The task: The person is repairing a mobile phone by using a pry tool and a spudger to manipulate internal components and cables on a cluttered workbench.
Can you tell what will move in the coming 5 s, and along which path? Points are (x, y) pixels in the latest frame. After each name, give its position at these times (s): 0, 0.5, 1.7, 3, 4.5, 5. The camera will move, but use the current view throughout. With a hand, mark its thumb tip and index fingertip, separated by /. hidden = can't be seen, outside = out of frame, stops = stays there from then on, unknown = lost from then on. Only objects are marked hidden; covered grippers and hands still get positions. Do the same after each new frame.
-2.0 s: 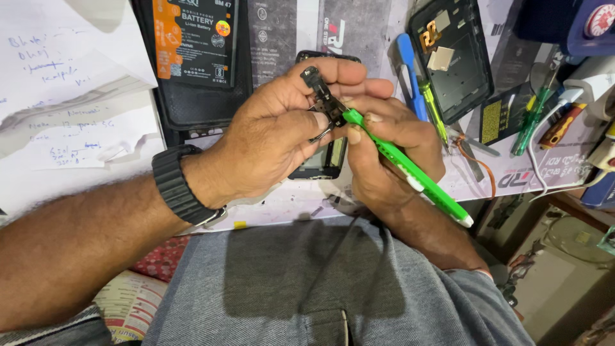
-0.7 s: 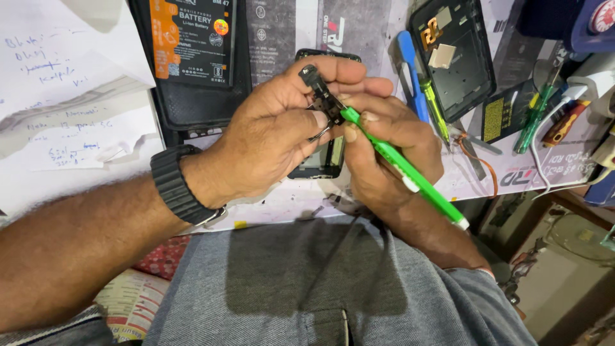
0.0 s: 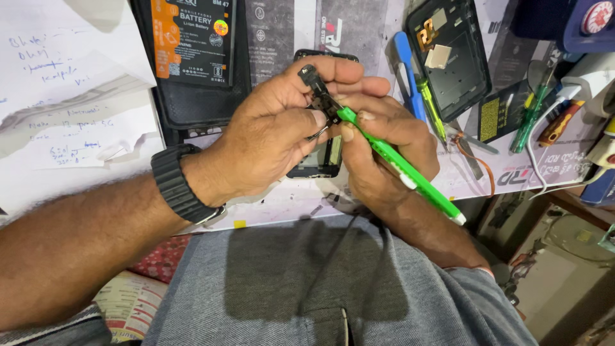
right hand: (347, 127)/(368, 121) (356, 128)/(383, 123) (350, 124)/(374, 119) stops

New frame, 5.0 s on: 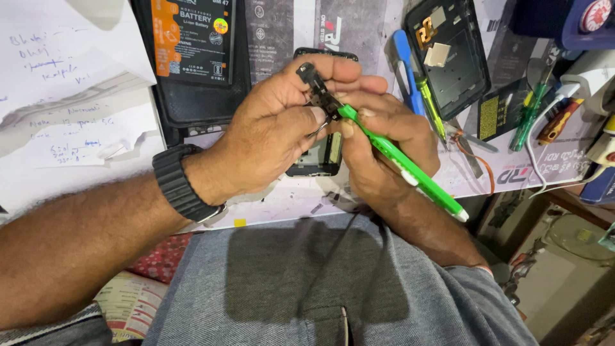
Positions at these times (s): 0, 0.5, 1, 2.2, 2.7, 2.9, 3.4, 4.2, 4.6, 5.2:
green utility knife: (401, 161) (403, 158) (407, 155) (403, 155) (403, 154) (403, 152) (402, 155) (413, 156) (419, 181) (433, 179)
small black phone speaker module: (319, 92) (320, 90) (322, 89) (319, 91) (319, 88) (319, 87) (320, 90) (318, 87) (316, 88) (331, 96)
left hand: (323, 113)/(356, 72) (319, 116)/(356, 71) (321, 115)/(354, 75) (319, 117)/(353, 72) (320, 113)/(354, 72) (318, 113)/(353, 71) (320, 115)/(358, 67) (318, 112)/(353, 68) (321, 104)/(347, 72) (325, 113)/(352, 85)
right hand: (348, 119)/(371, 115) (350, 117)/(374, 114) (353, 117)/(375, 112) (349, 116)/(375, 114) (351, 115)/(373, 113) (350, 114)/(374, 112) (348, 117)/(371, 112) (359, 117)/(386, 112) (362, 140)/(389, 140) (375, 145)/(398, 144)

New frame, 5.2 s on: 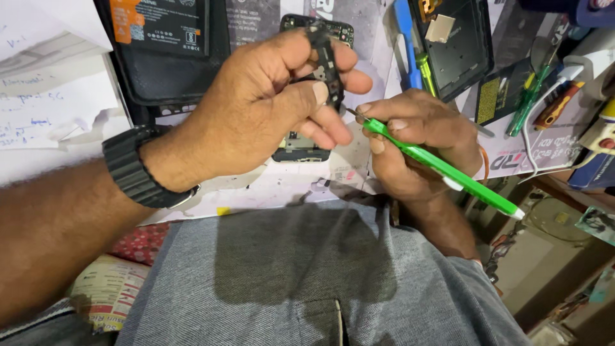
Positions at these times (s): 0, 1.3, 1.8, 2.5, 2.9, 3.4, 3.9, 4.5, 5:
green utility knife: (438, 164) (418, 160) (413, 171) (438, 122) (447, 123) (448, 124) (438, 131) (425, 150) (426, 146)
small black phone speaker module: (327, 67) (326, 95) (325, 100) (326, 101) (327, 101) (327, 97) (324, 93) (320, 89) (324, 87)
left hand: (319, 87)/(351, 54) (304, 107)/(307, 122) (301, 113)/(314, 120) (306, 119)/(309, 129) (305, 119)/(305, 130) (304, 112)/(318, 114) (310, 110)/(318, 112) (307, 100)/(320, 95) (306, 99)/(315, 110)
right hand: (374, 126)/(401, 124) (343, 137)/(363, 127) (339, 149)/(348, 133) (365, 97)/(389, 80) (372, 98)/(398, 82) (373, 103)/(397, 84) (357, 116)/(377, 99) (353, 137)/(366, 125) (351, 131)/(368, 120)

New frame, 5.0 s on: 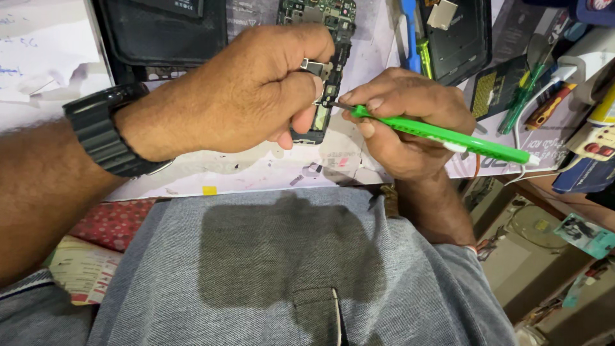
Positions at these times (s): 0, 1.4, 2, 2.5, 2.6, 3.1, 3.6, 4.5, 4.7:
green utility knife: (437, 135) (423, 151) (426, 150) (426, 149) (426, 147) (428, 146) (430, 149) (480, 128) (465, 123)
small black phone speaker module: (334, 67) (333, 73) (334, 73) (334, 73) (335, 73) (335, 72) (335, 73) (347, 73) (348, 87)
left hand: (315, 79)/(323, 92) (307, 83)/(312, 100) (307, 84)/(309, 99) (308, 85)/(308, 102) (308, 85)/(308, 100) (310, 85)/(311, 99) (310, 87)/(309, 100) (333, 92)/(324, 99) (332, 104)/(323, 97)
right hand: (359, 116)/(379, 104) (344, 123)/(357, 116) (348, 124)/(362, 115) (342, 123)/(359, 114) (344, 124)/(363, 114) (345, 120)/(360, 113) (345, 123)/(361, 114) (415, 100)/(435, 76) (407, 81)/(429, 60)

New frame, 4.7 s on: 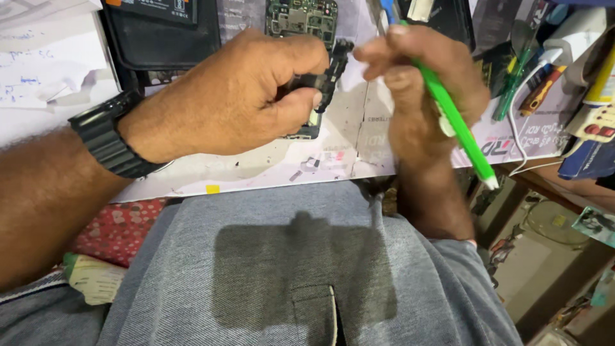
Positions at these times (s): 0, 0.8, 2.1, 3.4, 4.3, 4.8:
green utility knife: (444, 104) (436, 104) (419, 191) (412, 158) (398, 158) (393, 155)
small black phone speaker module: (331, 77) (310, 49) (293, 72) (293, 93) (310, 99) (310, 100)
left hand: (316, 95)/(307, 88) (307, 63)/(351, 17) (301, 55)/(342, 40) (314, 33)/(328, 97) (336, 43)/(339, 102) (345, 40)/(337, 102)
right hand: (385, 67)/(404, 44) (389, 48)/(412, 17) (357, 155)/(372, 162) (368, 146)/(381, 123) (336, 140)/(359, 130) (327, 135)/(351, 125)

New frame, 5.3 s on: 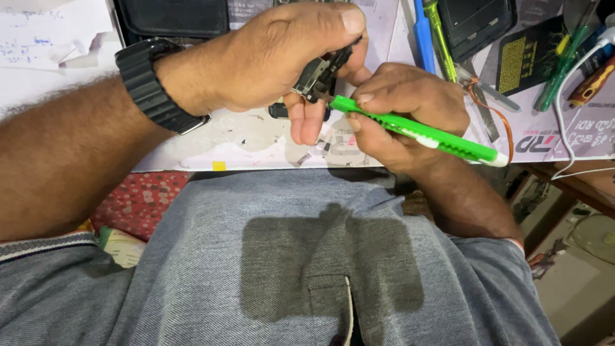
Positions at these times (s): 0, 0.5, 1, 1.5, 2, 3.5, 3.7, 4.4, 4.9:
green utility knife: (413, 130) (407, 134) (434, 131) (416, 139) (415, 134) (413, 135) (409, 137) (411, 138) (408, 142)
left hand: (353, 11)/(349, 79) (351, 11)/(347, 77) (348, 37)/(350, 76) (337, 47)/(315, 58) (339, 49)/(321, 50) (347, 60)/(329, 53) (346, 59)/(329, 52) (339, 60)/(323, 55) (346, 59)/(328, 55)
right hand: (348, 112)/(369, 98) (343, 116)/(365, 105) (375, 115)/(391, 95) (360, 127)/(364, 107) (345, 117)/(357, 102) (340, 116)/(356, 103) (341, 118)/(359, 106) (340, 119)/(359, 107) (335, 119)/(354, 109)

